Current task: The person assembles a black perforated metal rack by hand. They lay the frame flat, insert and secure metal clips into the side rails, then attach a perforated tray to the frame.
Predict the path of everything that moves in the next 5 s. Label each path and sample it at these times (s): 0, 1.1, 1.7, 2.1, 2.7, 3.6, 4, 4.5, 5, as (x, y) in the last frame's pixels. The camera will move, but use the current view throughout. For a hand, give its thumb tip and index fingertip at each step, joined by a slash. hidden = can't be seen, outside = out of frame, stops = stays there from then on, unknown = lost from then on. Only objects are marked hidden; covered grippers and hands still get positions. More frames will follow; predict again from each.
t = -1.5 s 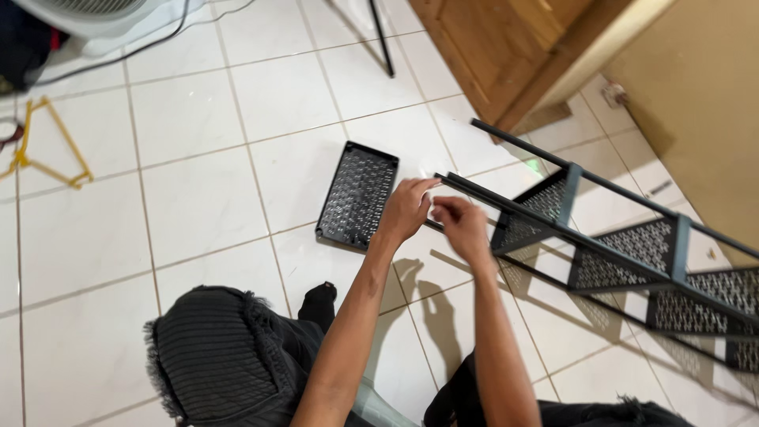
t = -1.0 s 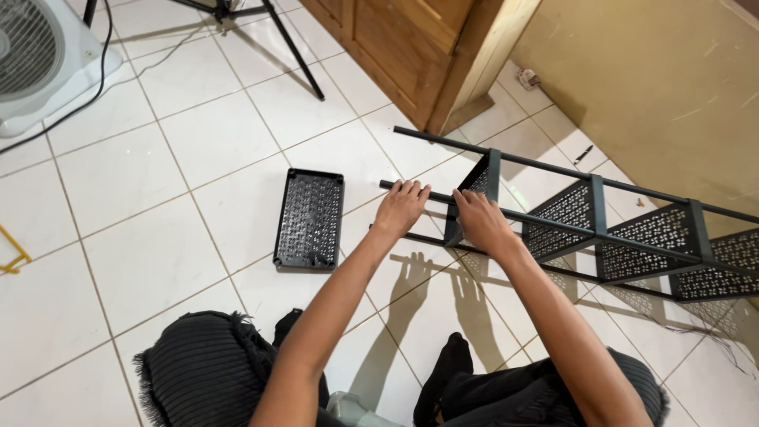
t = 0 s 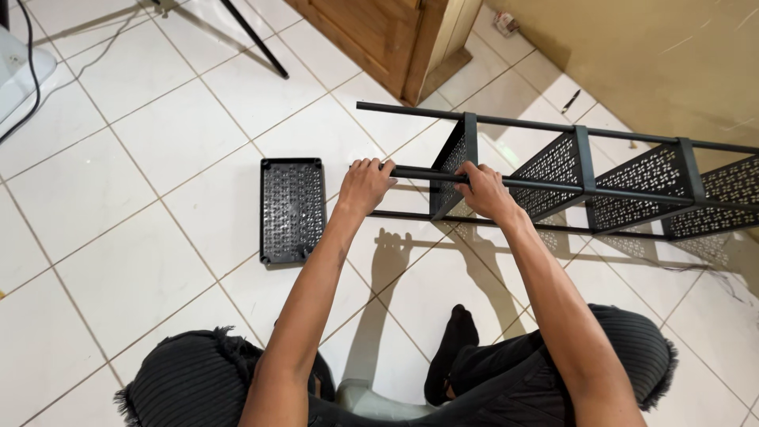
black perforated metal rack frame: (563, 180) (518, 168) (526, 169) (524, 166) (523, 164) (524, 166) (527, 167) (538, 167) (536, 164)
left hand: (394, 180)/(388, 169) (393, 187)/(376, 171) (401, 181)/(395, 168) (392, 183)/(372, 174) (367, 181)/(366, 185) (366, 170)/(368, 181) (367, 174)/(368, 184) (351, 176)/(351, 170) (378, 177)/(355, 181)
right hand: (456, 187)/(458, 173) (419, 189)/(433, 140) (423, 185)/(440, 137) (423, 184)/(440, 138) (424, 186)/(442, 137) (424, 188)/(441, 137) (426, 192)/(442, 142) (426, 187)/(435, 139) (427, 185)/(431, 142)

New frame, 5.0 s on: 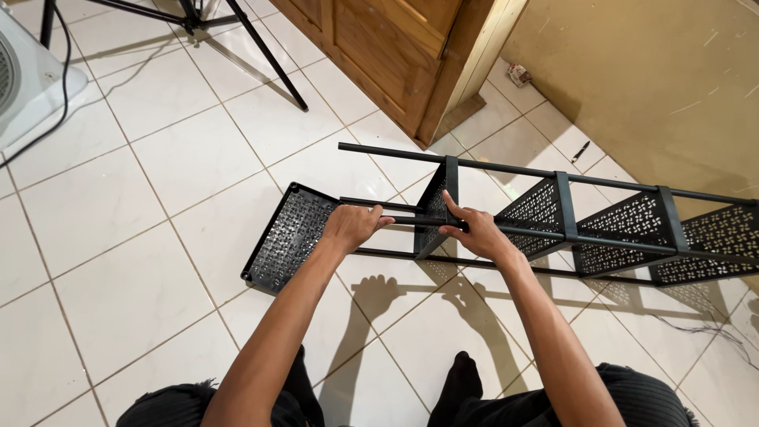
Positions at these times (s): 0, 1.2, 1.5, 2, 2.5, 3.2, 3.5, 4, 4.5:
left hand: (391, 220)/(368, 222) (409, 231)/(382, 227) (409, 231)/(382, 227) (398, 236)/(371, 231) (403, 233)/(375, 229) (404, 233)/(377, 229) (405, 237)/(376, 238) (393, 227)/(391, 224) (414, 236)/(388, 232)

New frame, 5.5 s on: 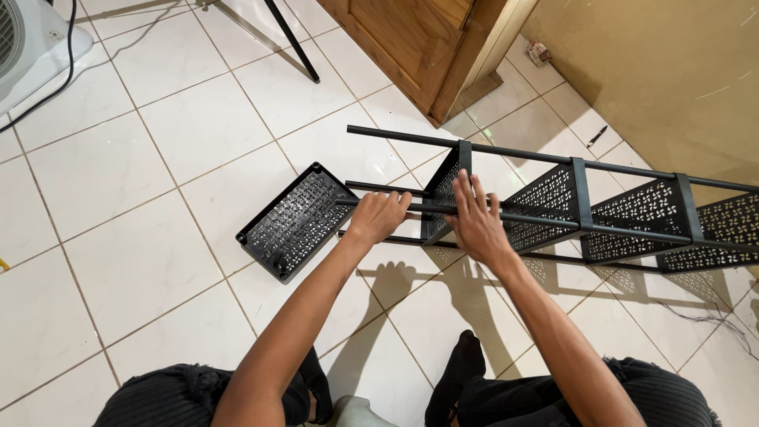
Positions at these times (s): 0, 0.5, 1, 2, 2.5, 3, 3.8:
left hand: (404, 206)/(398, 200) (409, 219)/(394, 216) (430, 218)/(431, 212) (426, 221)/(409, 210) (408, 213)/(401, 214) (410, 210)/(409, 205) (435, 222)/(416, 215)
right hand: (447, 218)/(451, 188) (445, 216)/(447, 209) (456, 228)/(472, 174) (474, 224)/(488, 211) (483, 214)/(490, 225) (475, 226)/(483, 202) (446, 231)/(469, 180)

